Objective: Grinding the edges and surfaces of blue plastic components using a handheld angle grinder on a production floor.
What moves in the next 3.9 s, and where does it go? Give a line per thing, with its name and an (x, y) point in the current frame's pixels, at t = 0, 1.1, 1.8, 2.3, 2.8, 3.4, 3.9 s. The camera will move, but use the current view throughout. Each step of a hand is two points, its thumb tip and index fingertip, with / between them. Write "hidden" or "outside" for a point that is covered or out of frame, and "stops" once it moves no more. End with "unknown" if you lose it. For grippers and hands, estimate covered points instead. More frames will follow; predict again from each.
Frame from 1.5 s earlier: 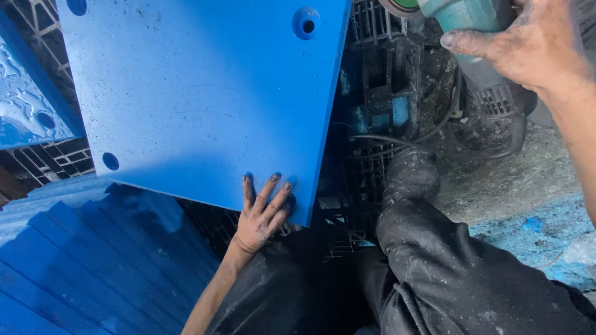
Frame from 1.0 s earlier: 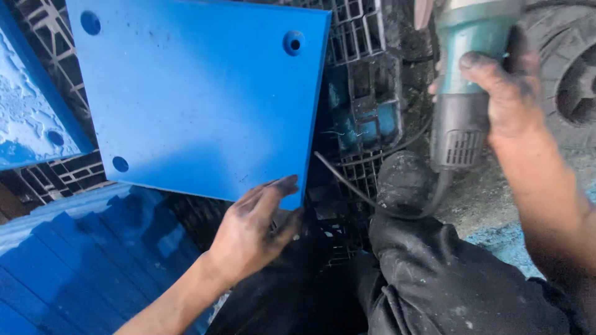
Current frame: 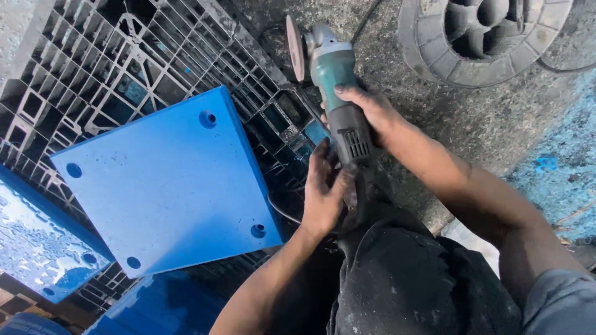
teal angle grinder with cord: (335, 86) (384, 47) (381, 27) (379, 11) outside stops
blue plastic plate with four corner holes: (170, 186) (170, 186) (170, 186) (170, 186) (183, 205) (199, 196) (198, 189)
left hand: (355, 169)/(334, 139) (347, 189)/(336, 174) (424, 199)/(424, 199) (156, 233)/(146, 232) (177, 238)/(185, 234) (225, 273)/(219, 270) (197, 221)/(216, 221)
right hand: (340, 93)/(331, 87) (369, 46)/(370, 45) unknown

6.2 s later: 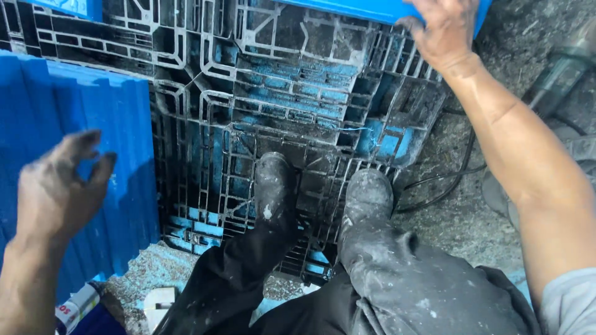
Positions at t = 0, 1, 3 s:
blue plastic plate with four corner holes: (382, 7) outside (324, 57)
left hand: (109, 157)/(91, 135) outside (252, 117)/(267, 127)
right hand: (402, 24)/(407, 3) (479, 175)/(487, 170) (568, 86)/(562, 83)

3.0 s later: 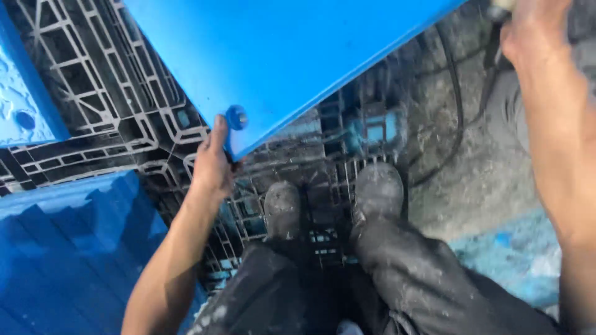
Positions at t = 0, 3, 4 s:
blue plastic plate with four corner holes: (275, 37) (293, 36) (272, 71)
dark-handled deburring tool: (501, 9) hidden (486, 73)
left hand: (217, 113)/(237, 120) (266, 141)/(285, 149) (265, 151)/(298, 155)
right hand: outside (488, 26)/(492, 18) (468, 71)/(465, 61)

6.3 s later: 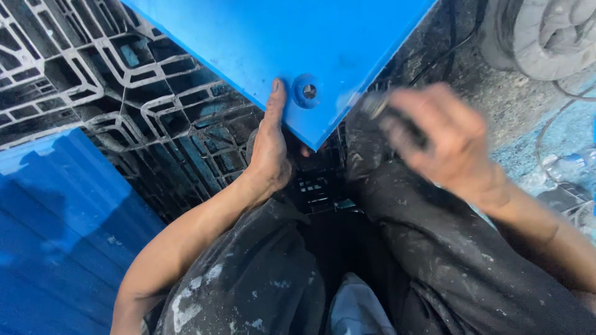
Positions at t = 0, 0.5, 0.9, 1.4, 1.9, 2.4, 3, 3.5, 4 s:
blue plastic plate with four corner holes: (279, 23) (272, 22) (282, 31) (279, 37) (284, 41) (291, 47) (292, 47) (295, 50) (289, 49)
dark-handled deburring tool: (396, 121) (444, 59) (408, 109) (422, 99) (420, 105) (370, 147) (399, 126) (398, 131) (394, 127)
left hand: (272, 86)/(308, 99) (270, 90)/(310, 103) (280, 86)/(316, 97) (284, 87)/(314, 91) (290, 86)/(323, 98) (284, 83)/(320, 92) (286, 87)/(317, 85) (291, 86)/(325, 98) (287, 85)/(322, 98)
right hand: (382, 126)/(383, 107) (434, 59)/(457, 50) (395, 110)/(406, 96) (414, 99)/(427, 88) (411, 104)/(419, 96) (366, 159)/(370, 139) (387, 131)/(400, 114) stops

